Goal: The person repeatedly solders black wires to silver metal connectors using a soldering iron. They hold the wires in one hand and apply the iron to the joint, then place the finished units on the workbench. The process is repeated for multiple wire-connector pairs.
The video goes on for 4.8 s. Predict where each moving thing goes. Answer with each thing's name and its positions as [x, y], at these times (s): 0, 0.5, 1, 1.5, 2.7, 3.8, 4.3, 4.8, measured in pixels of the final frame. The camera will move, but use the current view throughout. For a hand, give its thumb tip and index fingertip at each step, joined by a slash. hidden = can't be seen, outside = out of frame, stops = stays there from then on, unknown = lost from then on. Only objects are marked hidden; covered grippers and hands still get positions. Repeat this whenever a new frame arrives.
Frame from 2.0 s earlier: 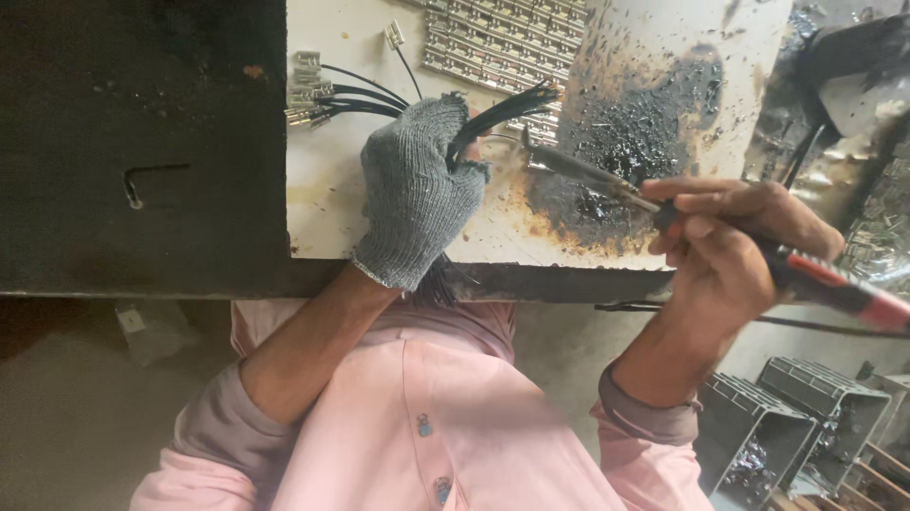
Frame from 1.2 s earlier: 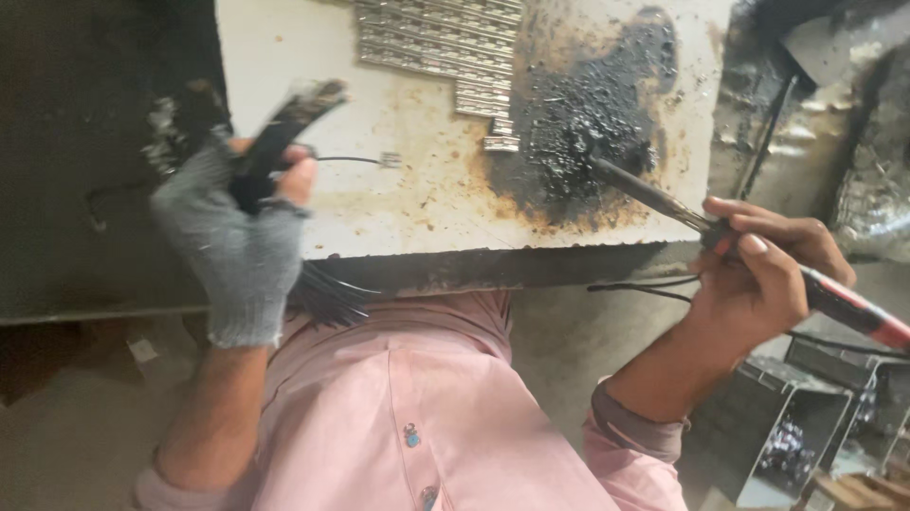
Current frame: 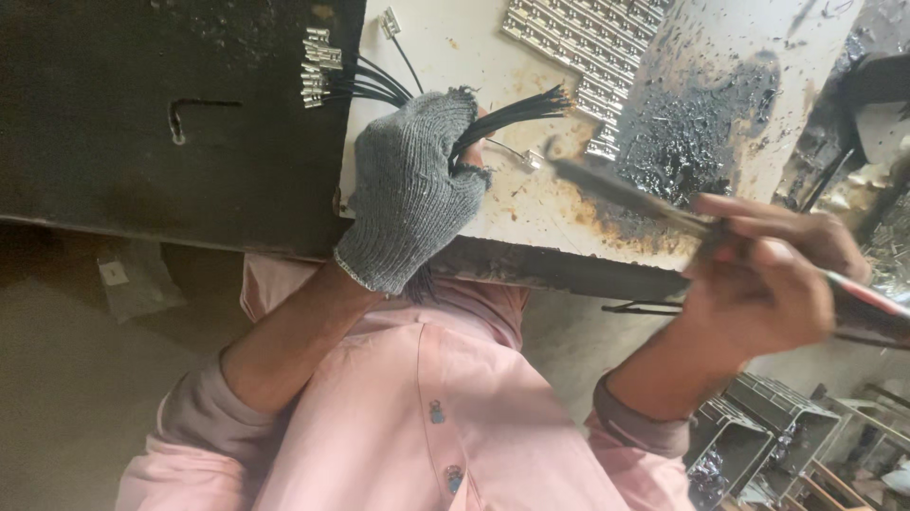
soldering iron with red and black handle: [731, 241] [796, 306] [788, 297] [762, 263] [810, 296] [775, 277] [757, 253] [756, 265]
bundle of black wires with silver connectors: [444, 148] [254, 115] [461, 181] [520, 147] [504, 152] [529, 158] stops
left hand: [477, 143]/[479, 119] [302, 120]/[317, 105] [502, 184]/[502, 181] [565, 134]/[560, 133] [542, 145]/[535, 154] [572, 148]/[561, 145] [567, 147]/[557, 127] [563, 151]/[554, 138]
right hand: [787, 251]/[762, 256] [840, 321]/[818, 317] [825, 308]/[807, 298] [806, 273]/[795, 266] [858, 314]/[835, 303] [823, 289]/[804, 287] [795, 256]/[789, 249] [782, 253]/[773, 259]

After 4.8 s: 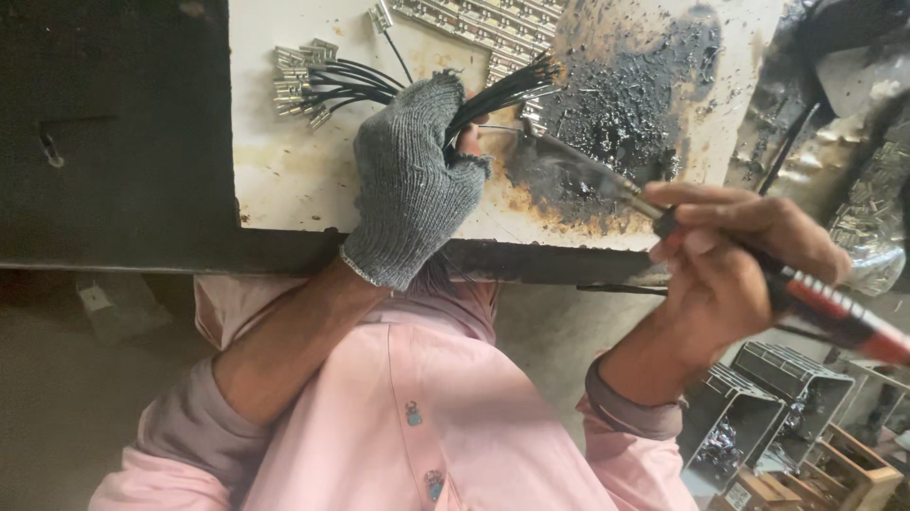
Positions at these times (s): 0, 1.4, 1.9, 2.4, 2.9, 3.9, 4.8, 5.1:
soldering iron with red and black handle: [694, 236] [721, 256] [704, 202] [678, 215] [798, 251] [730, 256] [672, 155] [653, 171]
bundle of black wires with silver connectors: [438, 133] [397, 132] [419, 108] [425, 100] [421, 111] [353, 92] [382, 64] [385, 67]
left hand: [474, 129]/[461, 115] [454, 109]/[455, 101] [472, 84]/[451, 79] [466, 85]/[445, 67] [463, 89]/[441, 83] [417, 59]/[413, 59] [423, 45]/[425, 31] [422, 51]/[424, 37]
right hand: [720, 220]/[710, 228] [764, 268]/[743, 271] [744, 202]/[725, 201] [709, 203]/[706, 196] [846, 264]/[831, 239] [771, 261]/[757, 264] [712, 144]/[698, 143] [691, 155]/[680, 149]

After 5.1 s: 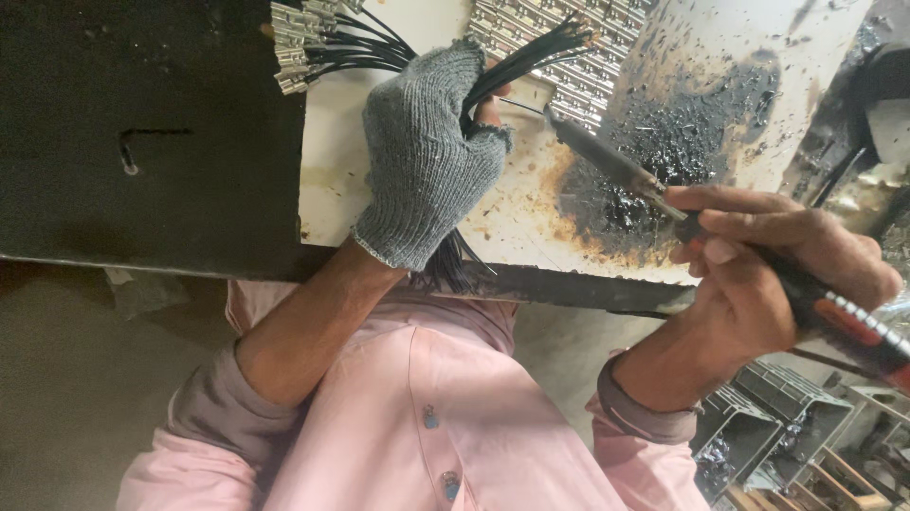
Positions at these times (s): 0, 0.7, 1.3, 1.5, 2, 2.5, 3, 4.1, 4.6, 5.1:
soldering iron with red and black handle: [708, 234] [785, 320] [755, 319] [684, 284] [654, 280] [807, 343] [778, 321] [720, 211] [711, 208] [790, 318]
bundle of black wires with silver connectors: [455, 111] [407, 139] [389, 165] [393, 165] [390, 160] [355, 172] [334, 198] [452, 92] [455, 94] [418, 117]
left hand: [492, 98]/[497, 86] [454, 122]/[460, 124] [439, 150]/[429, 145] [443, 149]/[427, 136] [440, 144]/[417, 129] [406, 156]/[397, 143] [379, 182]/[386, 183] [495, 69]/[484, 57] [489, 82]/[473, 78] [462, 105]/[475, 94]
right hand: [748, 223]/[738, 218] [837, 343]/[819, 328] [791, 330]/[780, 338] [718, 287]/[717, 283] [686, 280]/[678, 269] [855, 366]/[843, 350] [821, 335]/[805, 322] [758, 188]/[751, 194] [767, 202]/[747, 205] [838, 344]/[821, 335]

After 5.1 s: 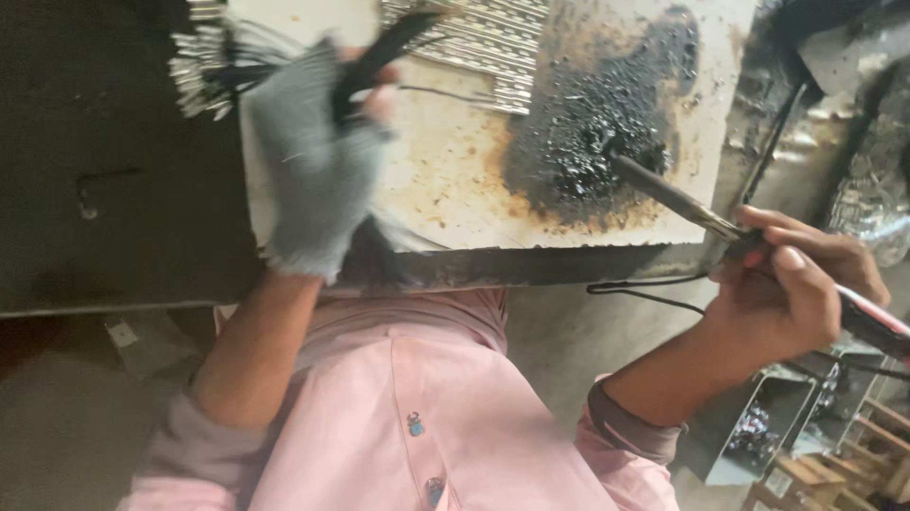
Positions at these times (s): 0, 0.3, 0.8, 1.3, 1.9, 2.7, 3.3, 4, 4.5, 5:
soldering iron with red and black handle: [756, 247] [743, 259] [755, 249] [693, 167] [694, 159] [688, 156] [786, 190] [746, 253] [764, 248] [714, 182]
bundle of black wires with silver connectors: [341, 102] [168, 283] [387, 162] [411, 112] [416, 103] [416, 107] [418, 110] [228, 284] [400, 166] [430, 117]
left hand: [382, 84]/[392, 71] [145, 153]/[154, 142] [431, 135]/[442, 136] [452, 89]/[453, 80] [448, 81]/[441, 63] [446, 93]/[443, 66] [446, 93]/[434, 77] [204, 167]/[203, 153] [446, 149]/[449, 149] [480, 85]/[468, 86]
right hand: [806, 263]/[790, 258] [782, 264]/[760, 254] [799, 255]/[781, 255] [734, 159]/[709, 161] [738, 153]/[720, 156] [736, 142]/[713, 153] [823, 177]/[781, 169] [792, 247]/[775, 253] [804, 259]/[793, 257] [744, 173]/[750, 170]

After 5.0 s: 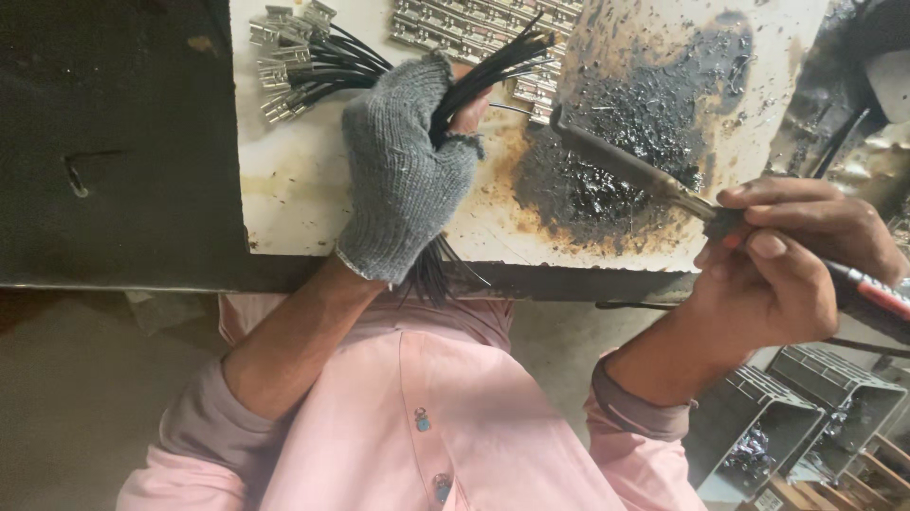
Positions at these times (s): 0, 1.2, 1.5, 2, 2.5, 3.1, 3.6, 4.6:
soldering iron with red and black handle: [737, 230] [835, 302] [770, 300] [695, 287] [619, 292] [810, 316] [778, 290] [780, 287]
bundle of black wires with silver connectors: [429, 125] [438, 125] [382, 154] [352, 178] [360, 170] [352, 179] [165, 297] [355, 155]
left hand: [487, 95]/[474, 94] [477, 108]/[466, 103] [425, 141]/[416, 140] [404, 158]/[374, 166] [407, 168]/[377, 140] [397, 171]/[374, 166] [156, 155]/[158, 165] [393, 131]/[407, 123]
right hand: [772, 225]/[779, 223] [893, 330]/[874, 321] [814, 311]/[798, 299] [695, 290]/[718, 297] [644, 288]/[643, 266] [855, 343]/[841, 330] [840, 282]/[807, 281] [831, 279]/[806, 275]

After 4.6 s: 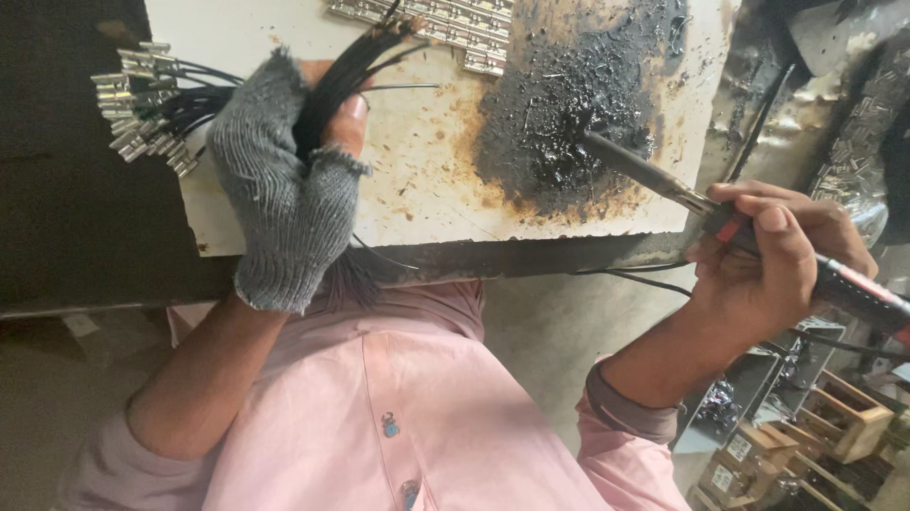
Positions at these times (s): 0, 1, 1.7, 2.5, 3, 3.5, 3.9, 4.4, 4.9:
soldering iron with red and black handle: [737, 227] [724, 224] [745, 212] [667, 124] [623, 110] [778, 224] [735, 216] [720, 227] [618, 203]
bundle of black wires with silver connectors: [307, 128] [324, 100] [337, 71] [346, 65] [350, 71] [343, 72] [294, 138] [310, 138] [313, 132]
left hand: [346, 98]/[360, 89] [358, 84]/[379, 68] [404, 47]/[394, 48] [391, 39]/[369, 27] [392, 42]/[373, 28] [378, 65]/[373, 49] [349, 124]/[330, 126] [355, 116]/[334, 100] [351, 121]/[330, 92]
right hand: [781, 212]/[759, 213] [763, 216]/[748, 214] [800, 212]/[773, 204] [714, 100]/[700, 105] [628, 76]/[620, 58] [831, 224]/[805, 221] [776, 207]/[763, 198] [781, 228]/[755, 224] [660, 187]/[639, 188]

